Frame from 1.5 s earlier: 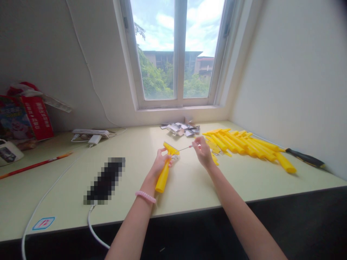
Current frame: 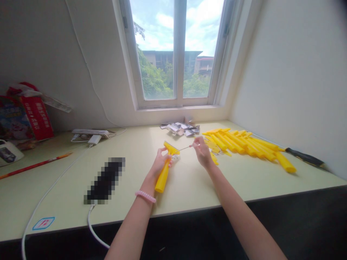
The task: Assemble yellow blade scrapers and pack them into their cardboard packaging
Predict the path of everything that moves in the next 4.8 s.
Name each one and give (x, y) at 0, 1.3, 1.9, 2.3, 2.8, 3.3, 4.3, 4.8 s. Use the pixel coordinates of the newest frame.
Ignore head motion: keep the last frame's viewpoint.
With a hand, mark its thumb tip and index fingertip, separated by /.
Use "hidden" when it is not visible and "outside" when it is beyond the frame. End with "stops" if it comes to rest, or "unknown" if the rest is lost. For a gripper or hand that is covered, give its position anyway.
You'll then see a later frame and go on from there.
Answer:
right hand: (194, 143)/(194, 144) (194, 142)/(194, 144) (193, 142)/(193, 142) (192, 142)/(193, 144) (191, 142)/(193, 144) (191, 142)/(194, 144) (178, 154)/(175, 154) (179, 154)/(177, 157)

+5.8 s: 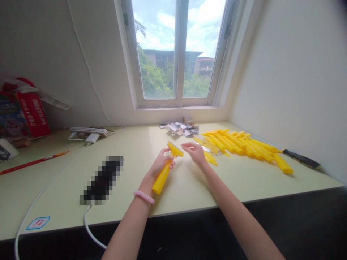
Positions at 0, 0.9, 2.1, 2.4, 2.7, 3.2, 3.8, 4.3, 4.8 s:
small thin screwdriver: hidden hidden hidden hidden (194, 148) (193, 141) (187, 143) stops
left hand: (174, 157)/(171, 149) (178, 162)/(177, 154) (178, 163)/(178, 155) (172, 157)/(170, 149) (171, 156)/(168, 148) (171, 156)/(168, 148) stops
right hand: (184, 146)/(182, 145) (179, 152)/(180, 151) (180, 153)/(180, 153) (189, 147)/(187, 146) (196, 150)/(197, 150) (198, 138)/(197, 139) (192, 141)/(190, 141) (191, 141)/(190, 141) (191, 142)/(191, 145)

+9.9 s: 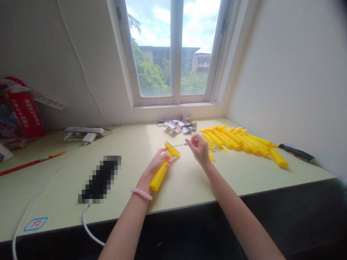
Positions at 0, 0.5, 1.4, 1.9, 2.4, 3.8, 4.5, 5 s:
yellow blade scraper: (163, 168) (163, 168) (163, 168) (160, 163) (160, 163) (159, 147) (177, 155) (189, 160)
small thin screwdriver: (185, 144) (185, 143) (185, 143) (195, 145) (194, 148) stops
folded cardboard sleeve: hidden hidden hidden hidden (178, 130) (177, 149) stops
left hand: (171, 157)/(170, 149) (172, 157)/(171, 149) (172, 157)/(170, 147) (165, 152)/(163, 144) (163, 151)/(164, 145) (156, 143)/(157, 142) (168, 146)/(172, 146) (167, 147)/(175, 149)
right hand: (187, 140)/(191, 143) (188, 140)/(190, 141) (187, 140)/(190, 142) (194, 142)/(193, 142) (174, 141)/(172, 139) (189, 148)/(184, 132) (184, 147)/(183, 145) (184, 146)/(182, 144)

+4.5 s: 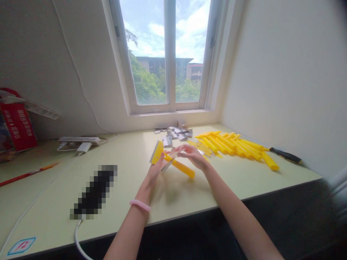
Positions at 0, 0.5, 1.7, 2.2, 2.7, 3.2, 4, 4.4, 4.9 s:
yellow blade scraper: (173, 162) (185, 167) (175, 157) (154, 140) (143, 144) stops
folded cardboard sleeve: (171, 160) (173, 158) (162, 156) (143, 152) (137, 151) (138, 150) (138, 145) stops
yellow scraper handle: hidden hidden hidden hidden hidden hidden (207, 137) (192, 135) (160, 164)
left hand: (164, 154)/(168, 153) (164, 154)/(172, 156) (161, 157)/(161, 152) (144, 156)/(141, 151) (142, 156)/(139, 150) (142, 151)/(136, 146) (144, 152)/(146, 147) (148, 152)/(150, 149) (145, 150)/(151, 147)
right hand: (181, 154)/(180, 153) (181, 153)/(178, 151) (184, 163)/(177, 156) (187, 149)/(181, 143) (189, 151)/(184, 150) (199, 148)/(198, 143) (213, 141)/(214, 140) (202, 138)/(197, 141) (171, 168)/(165, 158)

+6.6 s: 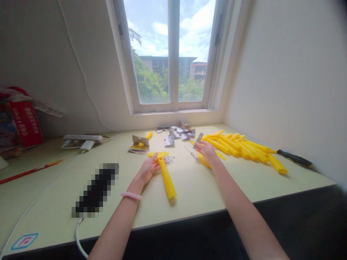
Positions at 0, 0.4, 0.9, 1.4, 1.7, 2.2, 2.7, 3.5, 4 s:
yellow scraper handle: (165, 175) (166, 175) (166, 176) (164, 185) (164, 184) (158, 183) (155, 186) stops
metal scraper blade: (198, 140) (192, 144) (185, 145) (170, 151) (168, 154) (167, 156) (165, 158) stops
left hand: (158, 153)/(161, 155) (158, 153)/(161, 156) (159, 155)/(162, 157) (165, 159)/(168, 159) (168, 161)/(170, 158) (167, 161)/(170, 160) (166, 159)/(166, 162) (161, 155)/(161, 158) (164, 157)/(164, 160)
right hand: (195, 143)/(198, 143) (189, 148)/(190, 147) (189, 141)/(186, 145) (177, 154)/(179, 153) (173, 156)/(175, 155) (171, 160)/(171, 161) (169, 162)/(170, 163) (171, 162)/(174, 165) (171, 162)/(174, 164)

